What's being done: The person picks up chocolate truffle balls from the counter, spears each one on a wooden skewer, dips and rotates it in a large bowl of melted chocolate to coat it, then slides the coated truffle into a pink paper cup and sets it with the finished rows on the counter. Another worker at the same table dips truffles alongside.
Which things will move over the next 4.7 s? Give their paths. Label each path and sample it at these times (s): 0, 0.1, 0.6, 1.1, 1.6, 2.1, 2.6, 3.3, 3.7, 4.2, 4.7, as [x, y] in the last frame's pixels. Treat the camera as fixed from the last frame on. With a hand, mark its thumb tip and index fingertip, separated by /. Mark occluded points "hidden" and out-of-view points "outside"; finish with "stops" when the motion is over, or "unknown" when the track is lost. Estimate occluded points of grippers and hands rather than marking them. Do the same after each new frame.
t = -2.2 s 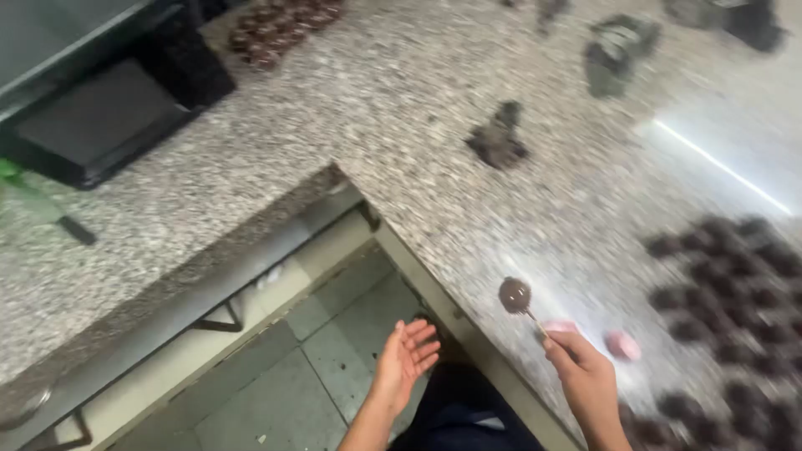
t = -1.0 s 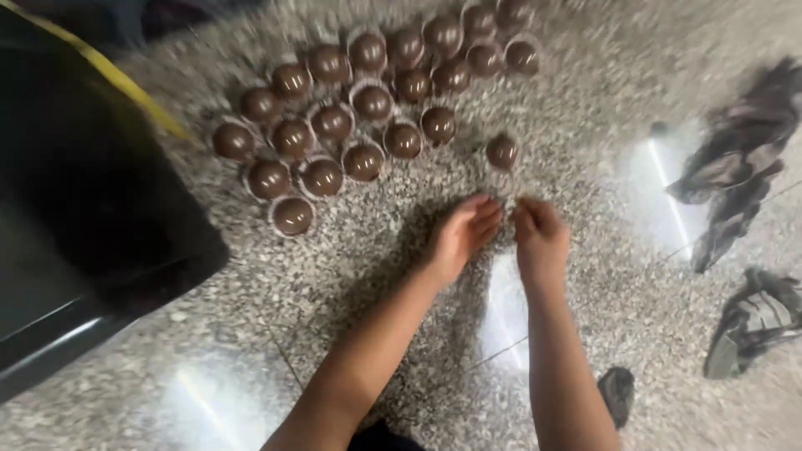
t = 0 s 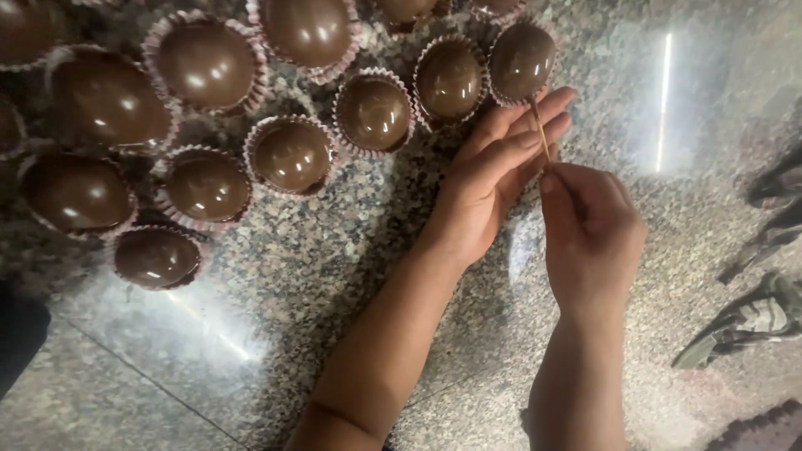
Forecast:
wooden skewer: [541, 130] [539, 133] [521, 142] [479, 155] [507, 225] outside outside outside outside outside outside
coated truffle in a pink paper cup: [521, 61] [517, 59] [494, 60] [441, 75] [444, 114] [444, 114] hidden hidden hidden hidden hidden
small dark crumpled cloth: outside outside outside outside outside outside outside [556, 441] outside outside outside
left hand: [530, 138]/[550, 93] [528, 138]/[545, 89] [502, 143]/[525, 81] [448, 164]/[472, 99] [455, 206]/[477, 127] [587, 325]/[594, 278] outside outside outside outside outside
right hand: [551, 179]/[555, 169] [549, 180]/[554, 175] [527, 193]/[540, 187] [496, 208]/[504, 201] [525, 289]/[537, 285] outside outside outside outside outside outside

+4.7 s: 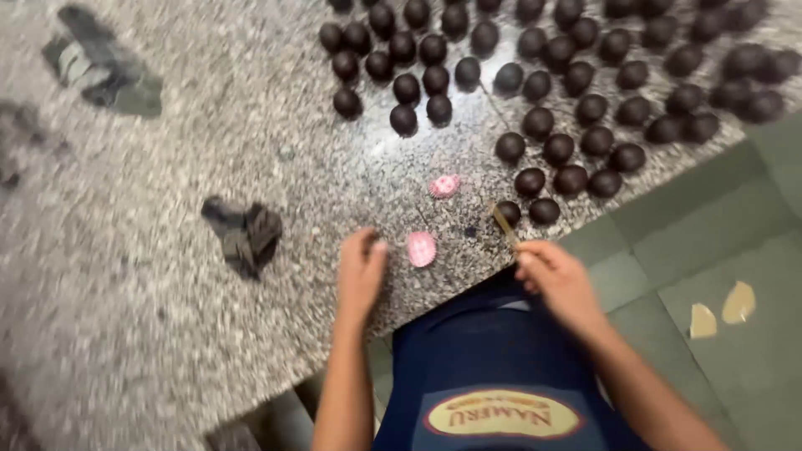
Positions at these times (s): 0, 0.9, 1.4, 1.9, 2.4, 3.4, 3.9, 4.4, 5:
wooden skewer: [506, 228] [586, 175] [514, 204] [424, 239] [463, 215] outside outside outside outside
stack of pink paper cups: [421, 248] [404, 257] [399, 252] stops
pink paper cup: hidden [403, 258] [402, 264] [436, 271] [431, 250] [765, 0] [752, 6] outside [614, 128]
left hand: [382, 250]/[369, 234] [392, 259]/[386, 250] [387, 259]/[380, 257] [432, 263]/[429, 250] [423, 242]/[431, 232] outside outside outside [604, 121]/[600, 107]
right hand: [526, 263]/[517, 255] [607, 209]/[597, 204] [525, 233]/[521, 223] [446, 258]/[445, 253] [480, 234]/[477, 240] outside/[794, 16] outside/[781, 5] outside/[759, 9] outside

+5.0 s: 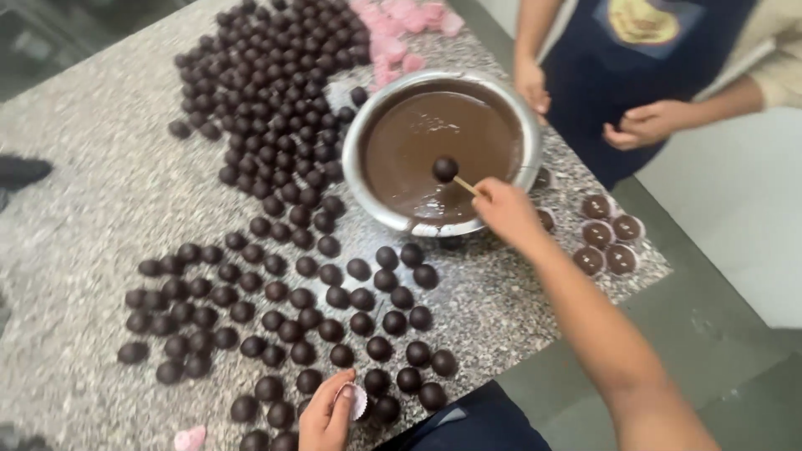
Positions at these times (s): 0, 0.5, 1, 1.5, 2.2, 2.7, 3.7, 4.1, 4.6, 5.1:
wooden skewer: [467, 187] [469, 168] [467, 167] [461, 159] [470, 162] [482, 170] [476, 172] [475, 181] [475, 185] [488, 198]
pink paper cup: [353, 401] [316, 443] [321, 444] [325, 445] [330, 444] [329, 440] [331, 440] [333, 439] [330, 429] [332, 427]
chocolate truffle ball: [445, 168] [457, 161] [450, 161] [444, 153] [451, 153] [470, 157] [451, 150] [451, 160] [453, 167] [467, 171]
left hand: [345, 392]/[349, 376] [307, 433]/[309, 418] [313, 434]/[314, 419] [317, 437]/[318, 422] [321, 435]/[322, 420] [319, 433]/[321, 417] [322, 432]/[325, 417] [325, 431]/[328, 416] [323, 419]/[329, 404] [324, 416]/[329, 401]
right hand: [475, 199]/[476, 191] [482, 177]/[481, 170] [481, 167]/[482, 166] [477, 164]/[477, 162] [483, 166]/[484, 164] [490, 178]/[495, 175] [483, 182]/[489, 179] [483, 193]/[485, 190] [483, 196]/[485, 197] [493, 208]/[491, 213]

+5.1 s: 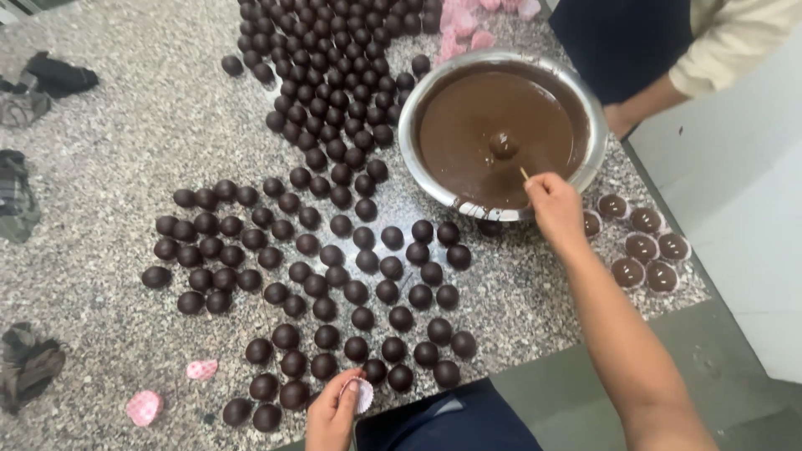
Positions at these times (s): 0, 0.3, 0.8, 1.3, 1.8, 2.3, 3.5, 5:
wooden skewer: [524, 174] [516, 187] [514, 191] [515, 197] [510, 201] [512, 202] [505, 207] [487, 220]
chocolate truffle ball: [504, 145] [495, 161] [493, 165] [496, 174] [493, 181] [495, 180] [488, 186] [466, 198]
right hand: [529, 184]/[526, 189] [522, 195]/[519, 199] [521, 200]/[519, 203] [523, 208]/[521, 211] [519, 213]/[519, 216] [521, 214]/[521, 216] [515, 219]/[515, 220] [497, 229]/[499, 229]

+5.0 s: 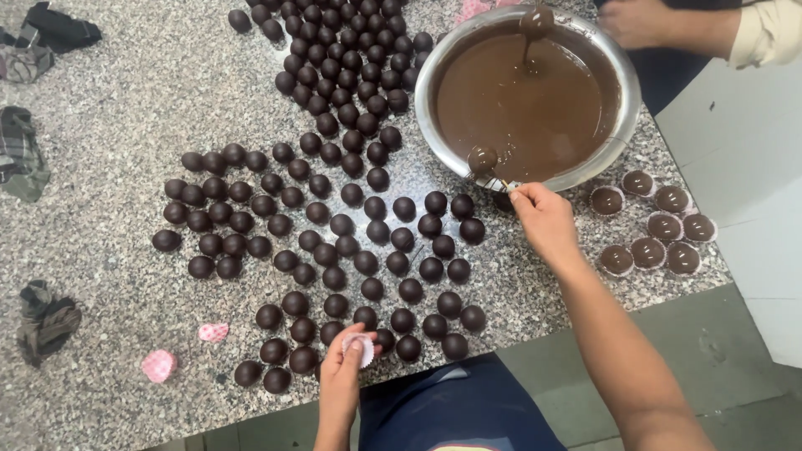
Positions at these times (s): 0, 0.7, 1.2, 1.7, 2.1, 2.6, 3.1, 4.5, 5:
wooden skewer: [504, 184] [454, 259] [422, 285] [370, 306] [232, 362] [47, 433] outside outside outside
pink paper cup: [360, 350] [409, 263] [421, 262] [392, 277] [308, 302] [187, 337] [94, 341] outside outside
chocolate truffle ball: [482, 160] [436, 229] [420, 258] [391, 275] [308, 299] [187, 335] [95, 340] outside outside
left hand: [357, 342]/[364, 326] [363, 259]/[389, 251] [348, 264]/[382, 256] [297, 295]/[329, 281] [151, 367]/[186, 345] outside/[19, 435] outside outside outside
right hand: [514, 194]/[516, 195] [467, 267]/[464, 269] [436, 292]/[434, 289] [383, 314]/[385, 312] [242, 368]/[249, 365] [54, 437]/[66, 433] outside outside outside

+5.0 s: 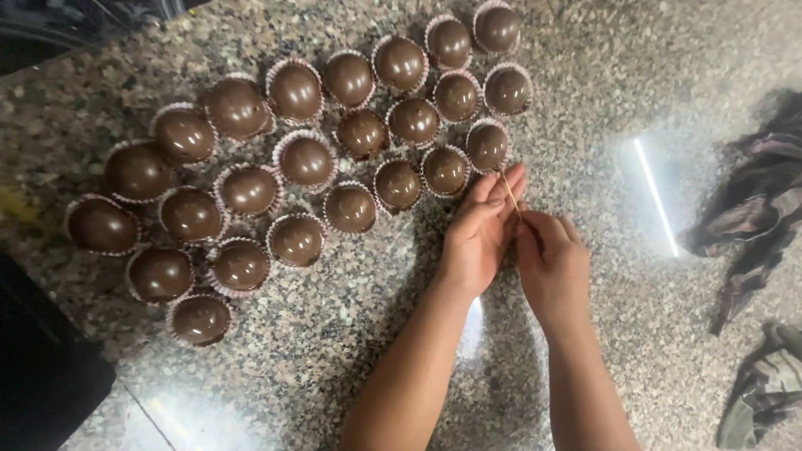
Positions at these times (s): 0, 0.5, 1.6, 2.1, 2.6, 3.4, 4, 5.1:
wooden skewer: [511, 195] [517, 189] outside outside outside outside outside outside
pink paper cup: [487, 147] [491, 141] [463, 159] [463, 159] hidden hidden hidden hidden
chocolate truffle ball: [487, 145] [491, 140] [463, 157] [463, 157] hidden hidden hidden hidden
left hand: [492, 201]/[504, 165] [495, 196]/[508, 152] [553, 243]/[551, 206] [569, 324]/[572, 297] outside outside outside outside
right hand: [523, 228]/[526, 215] [532, 223]/[533, 210] outside outside outside outside outside outside

